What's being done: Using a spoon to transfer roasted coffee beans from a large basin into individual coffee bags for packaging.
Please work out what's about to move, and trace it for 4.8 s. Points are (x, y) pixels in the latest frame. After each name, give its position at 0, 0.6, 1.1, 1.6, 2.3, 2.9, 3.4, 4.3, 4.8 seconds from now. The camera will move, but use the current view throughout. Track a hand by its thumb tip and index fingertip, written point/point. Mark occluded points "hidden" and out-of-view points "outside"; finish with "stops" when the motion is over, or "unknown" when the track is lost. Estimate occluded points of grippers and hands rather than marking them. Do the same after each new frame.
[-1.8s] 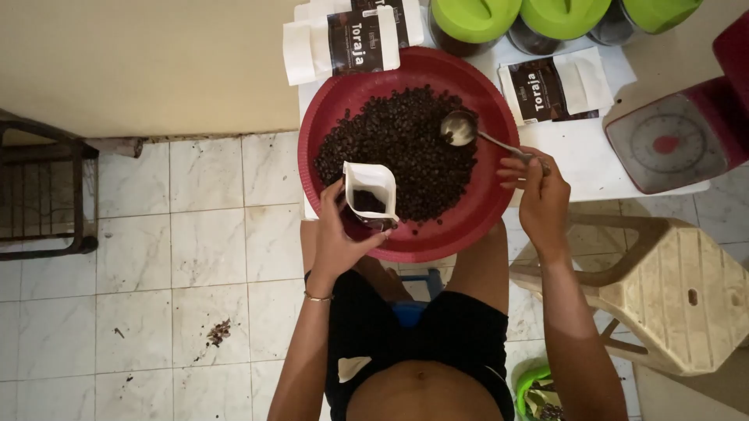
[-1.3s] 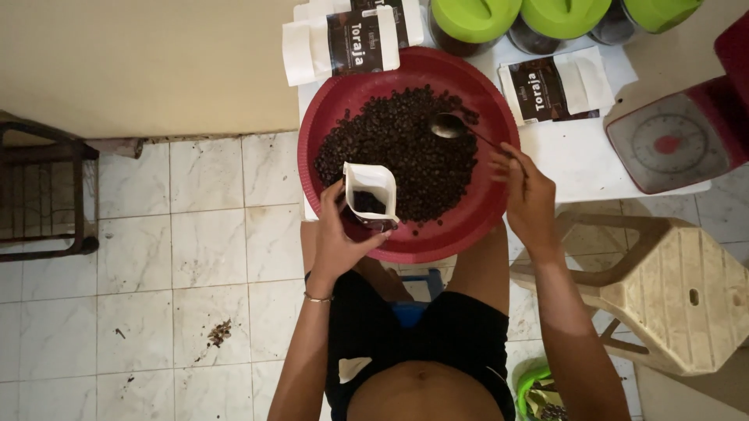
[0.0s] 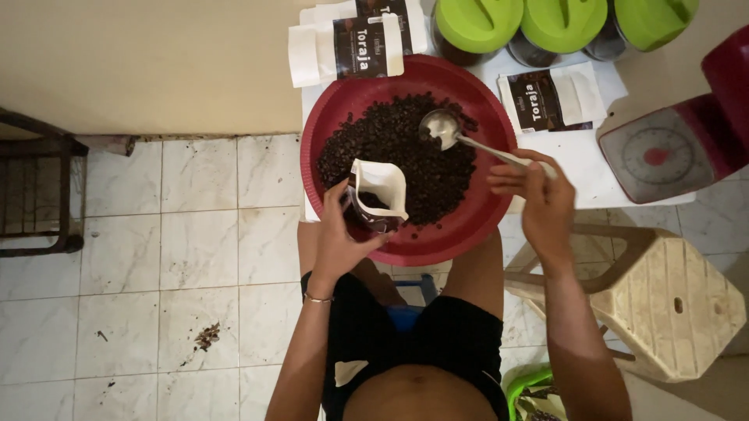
metal spoon: (477, 145) (447, 164) (459, 114) (414, 171) (366, 140) (495, 143) (480, 204) (454, 175) (465, 176)
Toraja coffee bag: (378, 198) (377, 198) (357, 217) (347, 222) (340, 218) (345, 215) (351, 214) (348, 211) (351, 206)
left hand: (393, 237)/(349, 181) (391, 235)/(346, 178) (374, 245)/(341, 188) (370, 251)/(336, 186) (359, 237)/(332, 178) (373, 232)/(357, 201) (373, 237)/(336, 188) (377, 238)/(354, 200) (379, 236)/(352, 192)
right hand: (538, 164)/(513, 153) (531, 226)/(511, 194) (478, 131)/(477, 109) (461, 194)/(438, 175) (397, 157)/(376, 145) (544, 163)/(532, 147) (496, 182)/(503, 194) (494, 194)/(479, 186) (509, 199)/(492, 191)

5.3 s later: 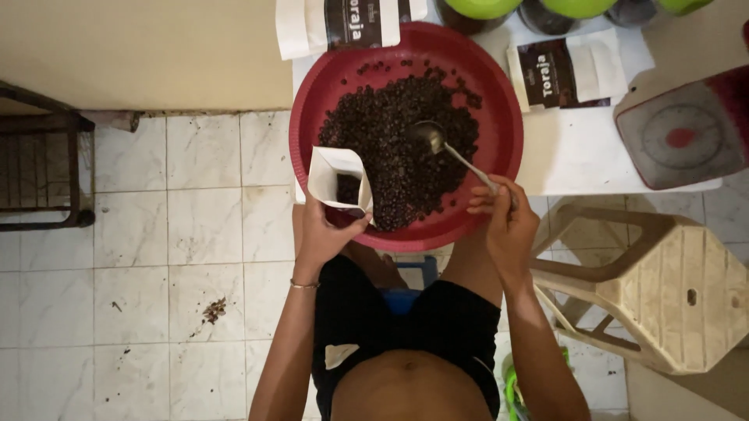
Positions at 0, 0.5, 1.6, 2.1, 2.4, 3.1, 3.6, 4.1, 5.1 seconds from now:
metal spoon: (461, 160) (482, 152) (489, 182) (461, 181) (485, 154) (428, 142) (482, 188) stops
Toraja coffee bag: (341, 185) (362, 179) (343, 224) (352, 165) (368, 164) (368, 167) (376, 220) (411, 226) (414, 326)
left hand: (369, 220)/(331, 169) (378, 222)/(338, 166) (387, 229)/(335, 195) (384, 200)/(335, 160) (383, 201)/(347, 173) (386, 203)/(349, 170) (379, 211)/(361, 196) (406, 272)/(380, 215) (419, 341)/(413, 325)
right hand: (508, 190)/(491, 178) (546, 188)/(526, 174) (528, 214)/(515, 204) (498, 198)/(481, 190) (541, 174)/(516, 166) (496, 196)/(472, 167) (522, 201)/(549, 187) (438, 253)/(428, 251) (468, 313)/(464, 276)

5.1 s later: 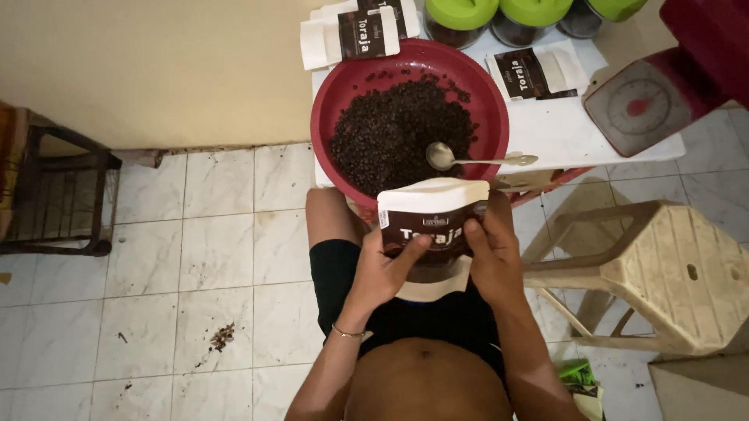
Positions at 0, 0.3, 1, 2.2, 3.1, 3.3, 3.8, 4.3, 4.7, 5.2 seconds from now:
Toraja coffee bag: (432, 232) (439, 242) (428, 198) (440, 189) (469, 185) (474, 186) (468, 185) (459, 192) (456, 180) (477, 174)
left hand: (438, 239)/(431, 230) (414, 227)/(408, 264) (405, 168)/(405, 172) (439, 168)/(434, 162) (473, 176)/(466, 178) (478, 173)/(468, 180) (456, 166)/(451, 178) (446, 181)/(432, 188) (441, 165)/(433, 172) (455, 157)/(445, 163)
right hand: (477, 214)/(470, 185) (484, 208)/(469, 199) (464, 159)/(449, 191) (452, 176)/(454, 173) (480, 175)/(477, 171) (501, 175)/(491, 174) (490, 176)/(496, 184) (467, 182)/(469, 188) (482, 165)/(489, 176) (499, 163)/(516, 177)

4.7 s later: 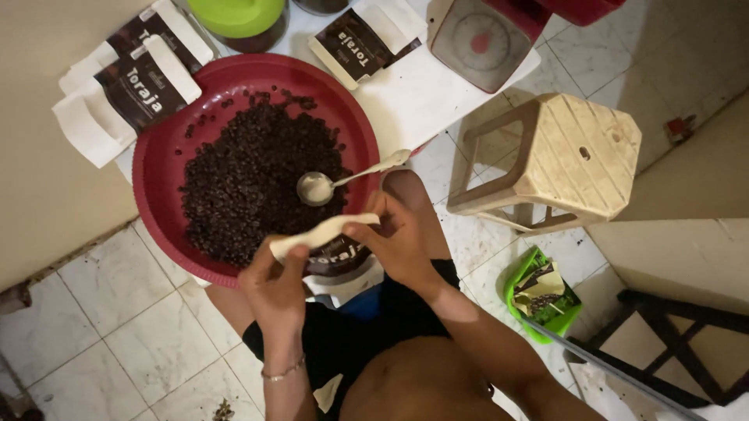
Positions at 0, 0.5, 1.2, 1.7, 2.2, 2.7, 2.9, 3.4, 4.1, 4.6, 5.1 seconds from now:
Toraja coffee bag: (334, 251) (356, 236) (350, 243) (408, 204) (492, 121) (449, 54) (416, 44) (416, 52) outside outside outside
left hand: (310, 240)/(306, 250) (317, 229)/(311, 241) (333, 232)/(331, 238) (392, 220)/(381, 218) (354, 266)/(356, 266) (249, 300)/(258, 291) (260, 283)/(269, 280) (250, 322)/(258, 326) (220, 296)/(229, 303) (221, 297)/(238, 304) (301, 322)/(310, 301)
right hand: (350, 225)/(364, 230) (366, 217)/(391, 221) (421, 211)/(415, 232) (453, 203)/(460, 211) (556, 118)/(558, 132) (509, 61)/(492, 54) (424, 84)/(437, 61) (406, 117)/(431, 82) (483, 47)/(476, 66) outside outside

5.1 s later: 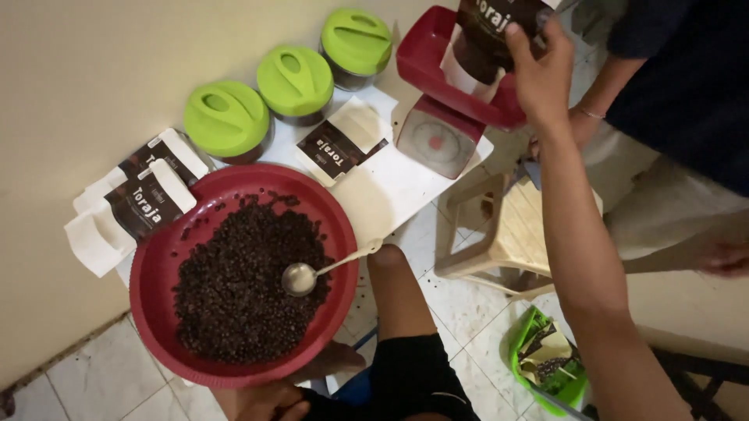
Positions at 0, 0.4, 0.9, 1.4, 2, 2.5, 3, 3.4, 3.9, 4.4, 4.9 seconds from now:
Toraja coffee bag: (494, 33) (541, 34) (395, 159) (386, 173) (378, 177) stops
Toraja coffee bag: (132, 215) (132, 215) (132, 215) (132, 215) (141, 208) (111, 227) (246, 337) (262, 385) outside (246, 420) (246, 417)
left hand: (290, 416)/(298, 392) (348, 309)/(355, 280) (372, 175)/(348, 139) (343, 197)/(327, 166) (146, 222)/(135, 196) (123, 253)/(105, 223) (239, 369)/(235, 353) outside/(240, 397) outside/(238, 377) outside/(223, 381) outside/(235, 393)
right hand: (515, 24)/(517, 16) (583, 44)/(567, 45) (425, 164)/(420, 163) (396, 197)/(401, 177) (392, 277)/(393, 254) (375, 305)/(377, 317) (278, 381)/(286, 270) (293, 334)/(271, 304) (314, 414)/(290, 360) (403, 261)/(407, 254) (398, 300)/(397, 274)

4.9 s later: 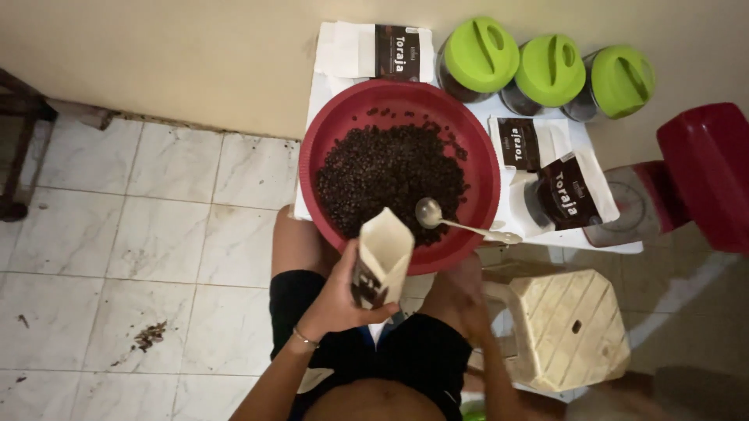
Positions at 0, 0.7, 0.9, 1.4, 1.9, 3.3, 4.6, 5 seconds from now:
metal spoon: (466, 227) (466, 227) (466, 227) (466, 227) (466, 227) (466, 227) (455, 224) (489, 173)
Toraja coffee bag: (380, 264) (311, 286) (322, 283) (273, 311) (333, 316) (403, 243) (347, 152) (347, 148)
left hand: (394, 303)/(376, 243) (342, 316)/(298, 258) (357, 318)/(307, 245) (302, 329)/(270, 288) (346, 350)/(330, 302) (399, 236)/(420, 230) (369, 161)/(338, 107) (372, 162)/(341, 105)
right hand: (451, 295)/(466, 276) (415, 297)/(424, 283) (401, 328)/(408, 311) (365, 410)/(354, 383) (369, 349)/(362, 349) (452, 208)/(456, 188) (472, 234)/(473, 232) (512, 193)/(505, 194)

